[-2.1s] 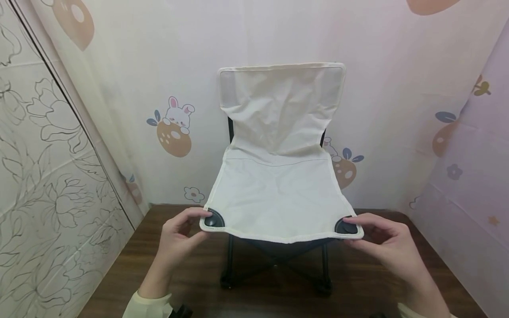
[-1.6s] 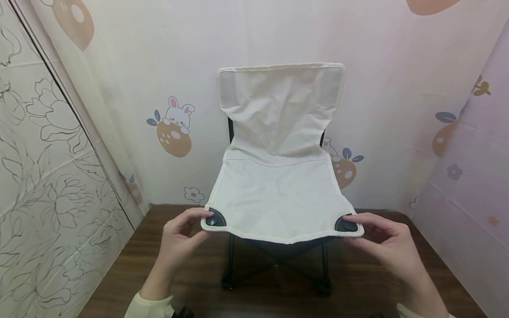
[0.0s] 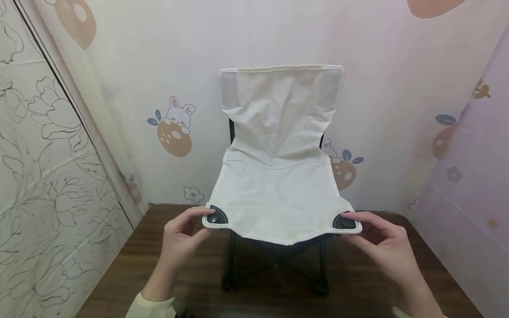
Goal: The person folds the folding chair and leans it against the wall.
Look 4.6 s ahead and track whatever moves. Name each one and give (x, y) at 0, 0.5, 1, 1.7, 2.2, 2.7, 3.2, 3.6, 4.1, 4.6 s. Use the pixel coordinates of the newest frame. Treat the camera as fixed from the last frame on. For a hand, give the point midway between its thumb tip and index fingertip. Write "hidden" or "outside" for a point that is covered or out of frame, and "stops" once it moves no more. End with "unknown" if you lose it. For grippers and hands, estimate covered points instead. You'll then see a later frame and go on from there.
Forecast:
left hand: (220, 222) (221, 218) (222, 216) (226, 213) (228, 210) (230, 209) (231, 208) (231, 205) (231, 202) (232, 201)
right hand: (354, 229) (353, 225) (351, 222) (349, 217) (347, 214) (345, 213) (344, 211) (341, 210) (339, 207) (338, 205)

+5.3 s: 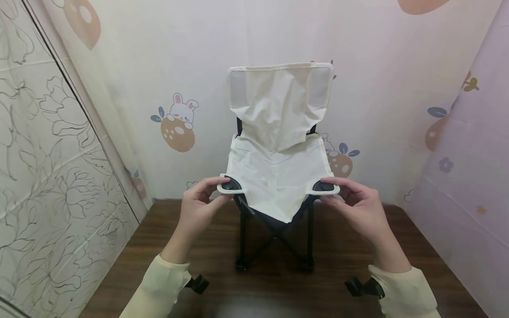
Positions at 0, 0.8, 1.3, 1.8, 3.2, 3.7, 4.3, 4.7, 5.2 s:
left hand: (236, 190) (236, 188) (238, 185) (238, 185) (242, 182) (244, 181) (246, 180) stops
right hand: (333, 191) (330, 189) (327, 187) (326, 186) (325, 184) (324, 182) stops

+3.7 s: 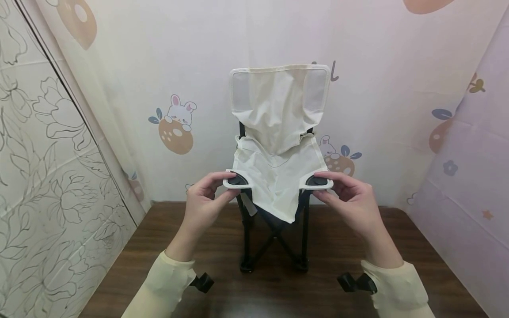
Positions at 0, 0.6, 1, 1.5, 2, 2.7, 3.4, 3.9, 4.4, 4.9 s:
left hand: (243, 185) (245, 183) (246, 183) (248, 182) (249, 182) (252, 180) (253, 178) (256, 178) stops
right hand: (325, 186) (325, 185) (325, 185) (324, 184) (322, 183) (321, 181) (319, 180) (317, 180) stops

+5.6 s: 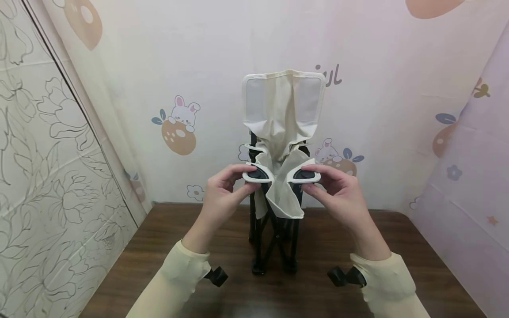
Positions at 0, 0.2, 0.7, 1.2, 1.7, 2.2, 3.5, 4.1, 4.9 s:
left hand: (264, 178) (264, 178) (266, 178) (270, 177) (272, 176) (275, 175) (269, 178) (249, 196) (256, 231)
right hand: (313, 180) (312, 180) (310, 179) (309, 179) (308, 178) (306, 178) (305, 179) (320, 203) (305, 245)

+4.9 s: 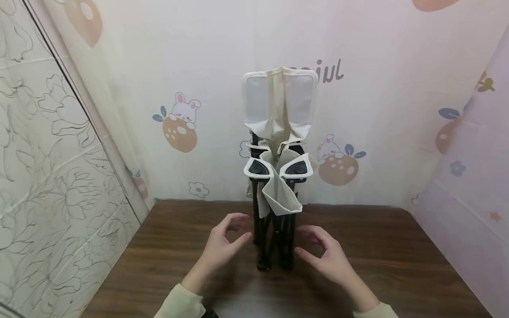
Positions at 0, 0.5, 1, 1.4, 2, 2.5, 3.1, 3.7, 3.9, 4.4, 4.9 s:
left hand: (257, 227) (264, 242) (268, 260) (268, 267) (269, 268) (269, 268) (269, 269) (269, 268) (269, 267) (270, 262) (270, 259)
right hand: (305, 241) (301, 252) (299, 263) (298, 266) (298, 268) (298, 268) (298, 268) (298, 267) (297, 267) (299, 263) (299, 260)

